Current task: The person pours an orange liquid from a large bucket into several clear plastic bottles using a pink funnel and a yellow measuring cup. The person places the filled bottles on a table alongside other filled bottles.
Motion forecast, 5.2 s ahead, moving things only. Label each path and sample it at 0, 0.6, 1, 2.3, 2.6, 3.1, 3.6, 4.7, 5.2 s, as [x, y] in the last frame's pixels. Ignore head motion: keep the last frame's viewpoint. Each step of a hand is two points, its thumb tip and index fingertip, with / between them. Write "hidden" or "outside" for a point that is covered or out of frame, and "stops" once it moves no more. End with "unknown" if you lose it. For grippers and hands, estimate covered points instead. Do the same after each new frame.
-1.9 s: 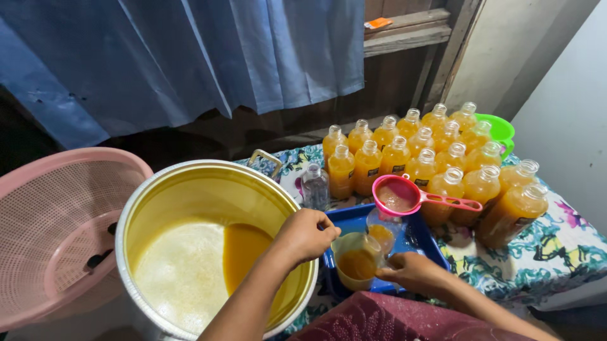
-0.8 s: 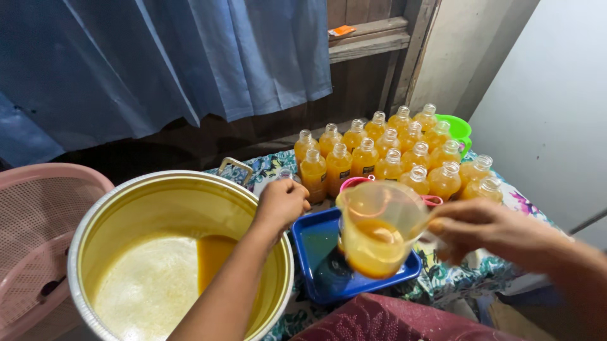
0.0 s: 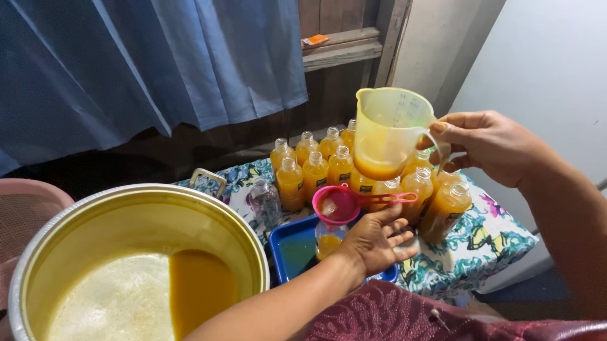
yellow measuring cup: [390, 134] [385, 157] [393, 160] [387, 180] [383, 181] stops
small red strainer: [341, 205] [337, 209] [335, 211] [322, 211] stops
left hand: [396, 206]/[403, 207] [377, 220]/[385, 226] [379, 209]/[390, 217] [304, 223]/[308, 230] stops
right hand: [437, 123]/[424, 136] [432, 145]/[421, 153] [439, 148]/[429, 158] [393, 153]/[403, 149] [386, 156]/[389, 150] [387, 153]/[386, 149] [384, 151]/[384, 148] [380, 153]/[381, 148] [380, 154]/[380, 150]

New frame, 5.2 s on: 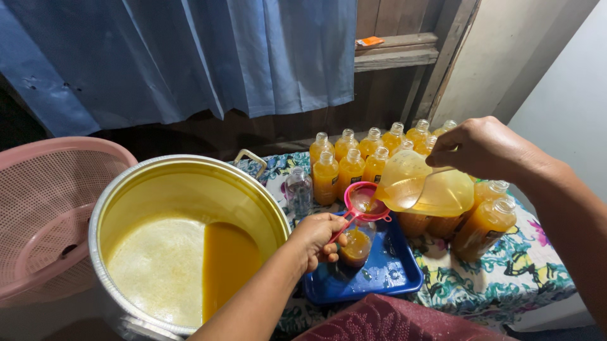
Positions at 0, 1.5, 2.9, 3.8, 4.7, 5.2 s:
right hand: [431, 160]/[431, 156] [429, 160]/[430, 155] [420, 161]/[424, 154] [418, 161]/[421, 155] stops

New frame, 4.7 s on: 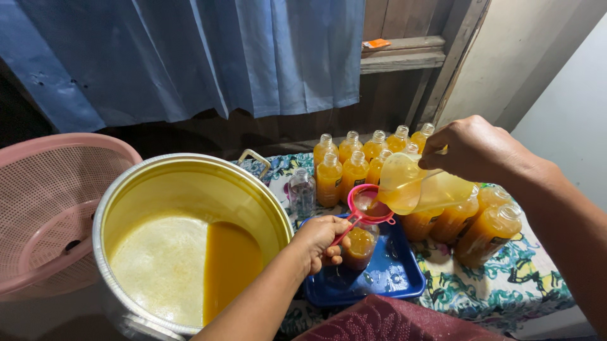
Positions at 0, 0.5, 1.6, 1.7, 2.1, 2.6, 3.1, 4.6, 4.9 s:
yellow measuring cup: [424, 186] [423, 185] [417, 185] [417, 185] [415, 185] [409, 186] [403, 185] [314, 156] [261, 175]
small red strainer: [368, 206] [369, 206] [368, 207] [368, 207] [368, 207] [367, 206] [368, 206] [351, 209] [351, 209]
left hand: [346, 223]/[347, 227] [347, 224]/[348, 227] [346, 222]/[348, 227] [346, 223]/[348, 227] [345, 222]/[348, 226] [345, 221]/[348, 226] [346, 222]/[349, 226] [310, 226]/[314, 232] [228, 213]/[236, 217]
right hand: [425, 165]/[426, 159] [423, 166]/[424, 158] [418, 166]/[417, 162] [417, 166]/[417, 163] [415, 166]/[414, 163] [411, 167]/[408, 162] [408, 168]/[404, 165] [339, 136]/[338, 132] [271, 158]/[268, 156]

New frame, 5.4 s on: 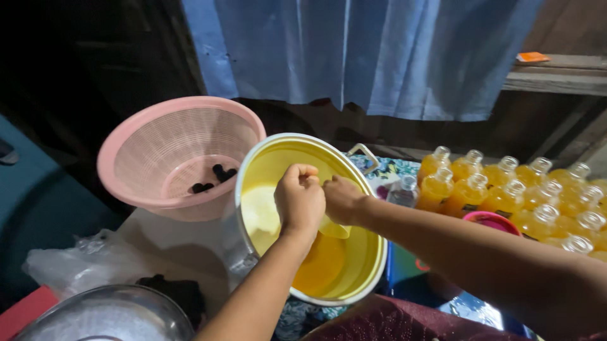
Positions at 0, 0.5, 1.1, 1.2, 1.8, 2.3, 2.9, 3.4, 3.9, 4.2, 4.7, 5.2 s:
yellow measuring cup: [334, 224] [321, 227] [312, 248] [321, 239] [492, 172] [594, 216] [593, 235] [584, 238] [586, 236] stops
small red strainer: [489, 224] [489, 224] [489, 224] [489, 224] [489, 224] [484, 236] stops
left hand: [310, 177]/[313, 172] [294, 169]/[280, 152] [299, 172]/[284, 161] [296, 166]/[283, 162] [385, 169]/[372, 167] [452, 253]/[436, 248] [444, 247]/[441, 248] [440, 242]/[440, 243] stops
right hand: [325, 208]/[326, 208] [325, 240]/[330, 244] [336, 232]/[336, 234] [350, 220]/[348, 222] [581, 148]/[569, 151] outside outside outside outside stops

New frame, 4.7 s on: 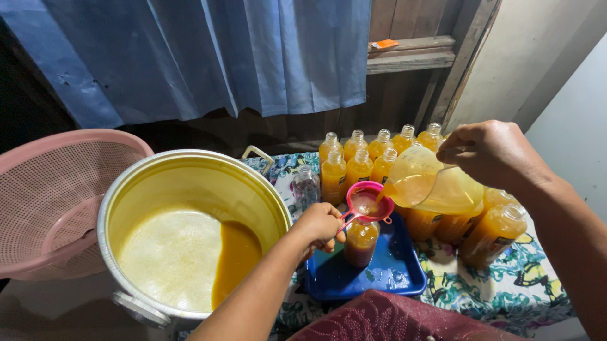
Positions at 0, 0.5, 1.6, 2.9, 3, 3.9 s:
yellow measuring cup: [435, 182] [434, 181] [430, 180] [425, 177] [424, 176] [413, 230]
right hand: [447, 156]/[444, 150] [444, 156]/[443, 149] [437, 152]/[437, 147] [433, 150]/[432, 145] [433, 150]/[433, 146] [447, 231]/[443, 234]

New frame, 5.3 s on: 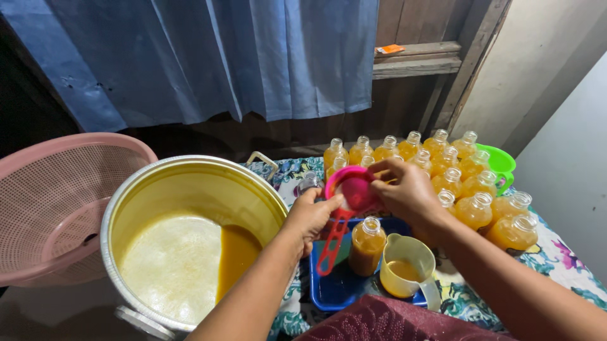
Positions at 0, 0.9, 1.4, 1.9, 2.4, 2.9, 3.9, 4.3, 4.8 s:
small red strainer: [348, 197] [336, 261] [343, 279] stops
pink funnel: [354, 190] [332, 254] [341, 272] [349, 273] [343, 273] stops
clear plastic bottle: [367, 247] [364, 248] [377, 215] [441, 209] [488, 244] [472, 253] hidden hidden [444, 261]
clear plastic bottle: [309, 184] [309, 184] [309, 184] [309, 184] [309, 184] [309, 184] [309, 184] [297, 200] [343, 207]
left hand: [339, 201]/[335, 200] [330, 265]/[326, 261] [340, 272]/[331, 271] [361, 246]/[329, 224] [376, 241]/[346, 216] [363, 241]/[336, 219] [314, 215]/[308, 213] [287, 214]/[283, 212] [314, 215]/[311, 214]
right hand: [373, 185]/[370, 174] [364, 237]/[361, 218] [377, 199]/[383, 182] [452, 176]/[456, 158] [492, 218]/[500, 205] [476, 238]/[485, 223] [335, 198]/[329, 186] [305, 200]/[301, 195] [352, 174]/[346, 173]

